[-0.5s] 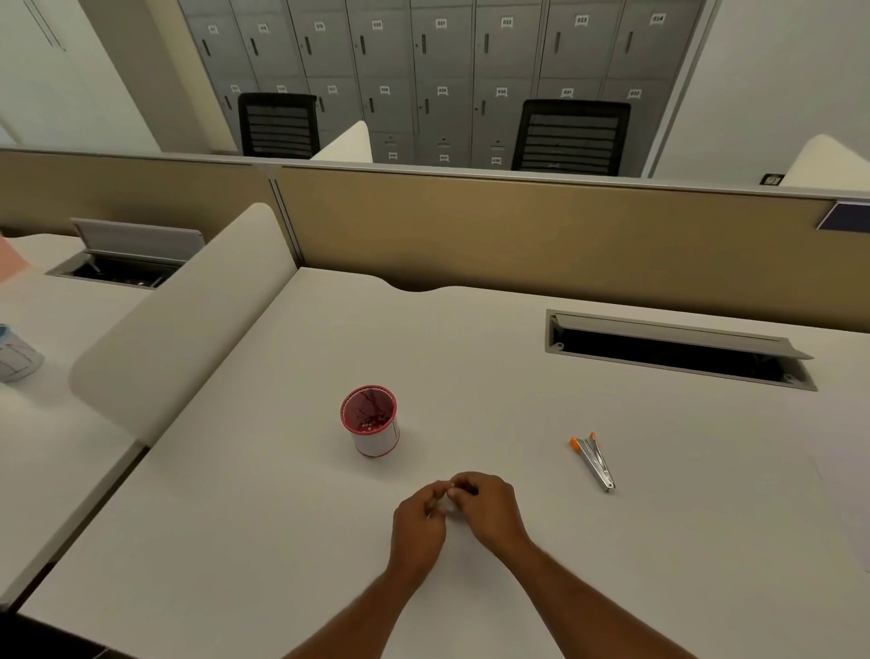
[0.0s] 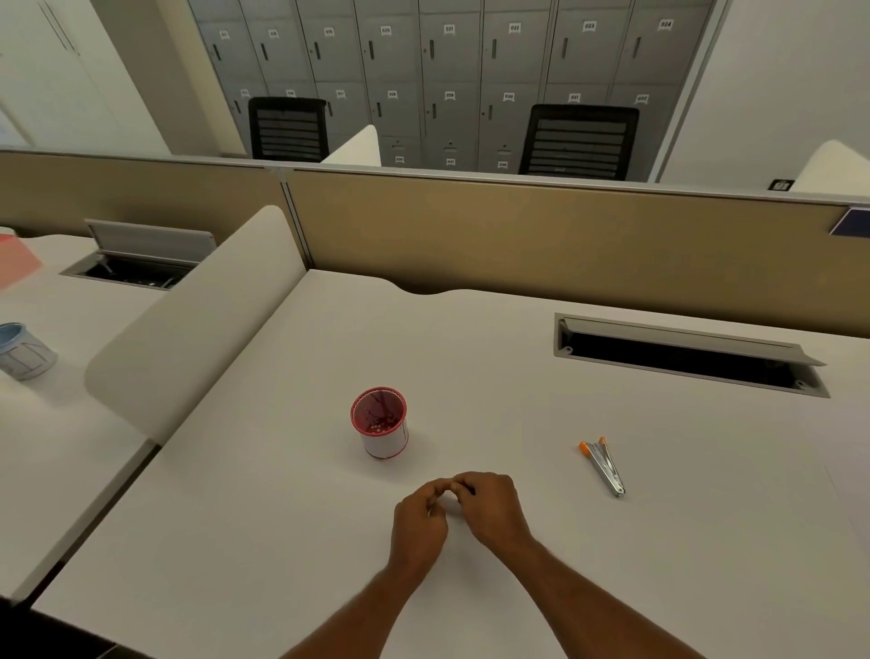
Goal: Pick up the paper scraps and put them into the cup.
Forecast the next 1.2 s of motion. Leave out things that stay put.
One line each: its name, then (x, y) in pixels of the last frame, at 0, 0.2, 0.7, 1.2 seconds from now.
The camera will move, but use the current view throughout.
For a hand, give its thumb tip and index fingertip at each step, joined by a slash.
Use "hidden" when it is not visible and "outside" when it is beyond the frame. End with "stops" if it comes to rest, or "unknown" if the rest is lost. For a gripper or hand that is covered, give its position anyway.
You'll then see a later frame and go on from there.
small paper scraps: (455, 486) (454, 470) (391, 403) (393, 402)
left hand: (433, 509)/(455, 483) (425, 503)/(439, 476) (420, 503)/(419, 469) (426, 504)/(422, 469)
right hand: (454, 484)/(444, 489) (454, 470)/(449, 486) (395, 401)/(396, 417) (400, 400)/(396, 409)

